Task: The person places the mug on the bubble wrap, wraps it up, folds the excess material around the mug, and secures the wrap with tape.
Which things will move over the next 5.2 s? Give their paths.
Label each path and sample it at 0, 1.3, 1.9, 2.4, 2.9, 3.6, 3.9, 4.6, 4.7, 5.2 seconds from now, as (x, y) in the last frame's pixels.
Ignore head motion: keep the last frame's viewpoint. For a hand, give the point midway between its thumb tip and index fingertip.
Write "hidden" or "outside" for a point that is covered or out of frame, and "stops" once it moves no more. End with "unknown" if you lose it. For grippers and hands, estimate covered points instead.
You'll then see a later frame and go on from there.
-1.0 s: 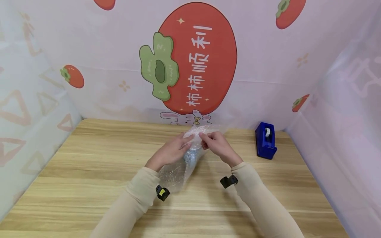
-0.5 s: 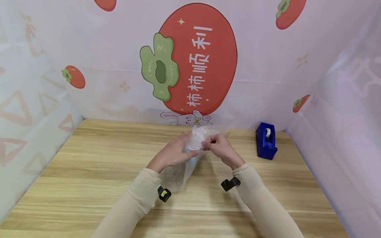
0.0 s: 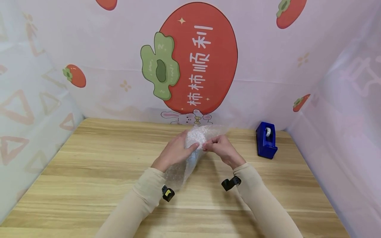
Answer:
clear bubble wrap sheet: (189, 157) (193, 154) (193, 152) (191, 153) (192, 151) (192, 152) (192, 152) (198, 149) stops
right hand: (201, 148) (202, 150) (201, 135) (196, 139) (197, 142) (198, 143) (199, 143) (210, 137) (213, 139) (214, 140)

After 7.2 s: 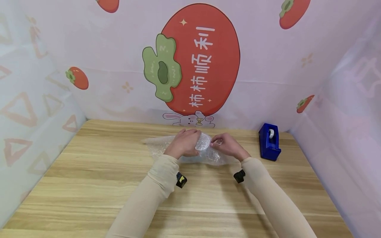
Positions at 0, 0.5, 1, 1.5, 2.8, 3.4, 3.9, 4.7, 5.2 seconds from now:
right hand: (208, 146) (209, 142) (213, 140) (215, 147) (208, 139) (208, 134) (219, 125) (210, 137) (211, 136)

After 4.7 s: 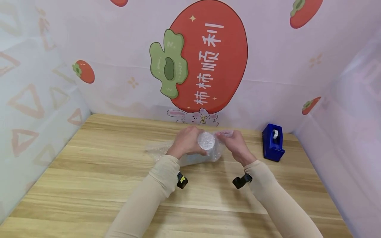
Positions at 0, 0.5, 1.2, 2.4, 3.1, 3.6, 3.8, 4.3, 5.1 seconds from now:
clear bubble wrap sheet: (201, 151) (200, 152) (200, 155) (193, 155) stops
right hand: (215, 135) (215, 134) (210, 138) (208, 146) (209, 146) (209, 145) (208, 146) (203, 150) (206, 149)

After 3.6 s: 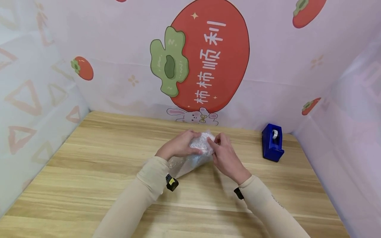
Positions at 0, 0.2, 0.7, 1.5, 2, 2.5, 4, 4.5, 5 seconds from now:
clear bubble wrap sheet: (192, 156) (193, 157) (192, 156) (192, 156) (194, 156) (195, 157) (193, 165) (199, 168) (198, 170)
left hand: (199, 143) (199, 143) (200, 143) (199, 143) (199, 142) (200, 143) (200, 156) (204, 157) (196, 158)
right hand: (209, 144) (208, 146) (203, 149) (206, 148) (206, 149) (207, 150) (207, 149) (207, 146) (202, 148)

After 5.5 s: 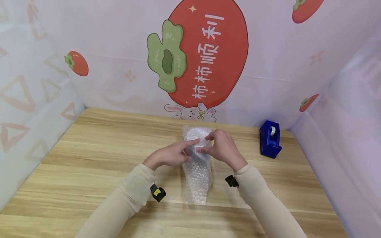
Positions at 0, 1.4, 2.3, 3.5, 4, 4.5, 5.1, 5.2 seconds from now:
clear bubble wrap sheet: (198, 165) (209, 162) (211, 159) (211, 158) stops
left hand: (193, 150) (196, 144) (198, 144) (201, 145) (202, 144) (202, 144) (201, 141) (200, 141)
right hand: (199, 147) (201, 145) (202, 145) (211, 147) (211, 151) stops

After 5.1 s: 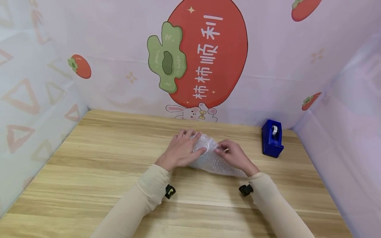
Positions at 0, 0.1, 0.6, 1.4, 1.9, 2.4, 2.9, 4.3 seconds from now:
left hand: (201, 141) (201, 141) (198, 139) (196, 138) (193, 141) (193, 145) stops
right hand: (213, 151) (212, 152) (210, 155) (216, 155) (214, 156) (215, 150) (219, 143) (212, 142)

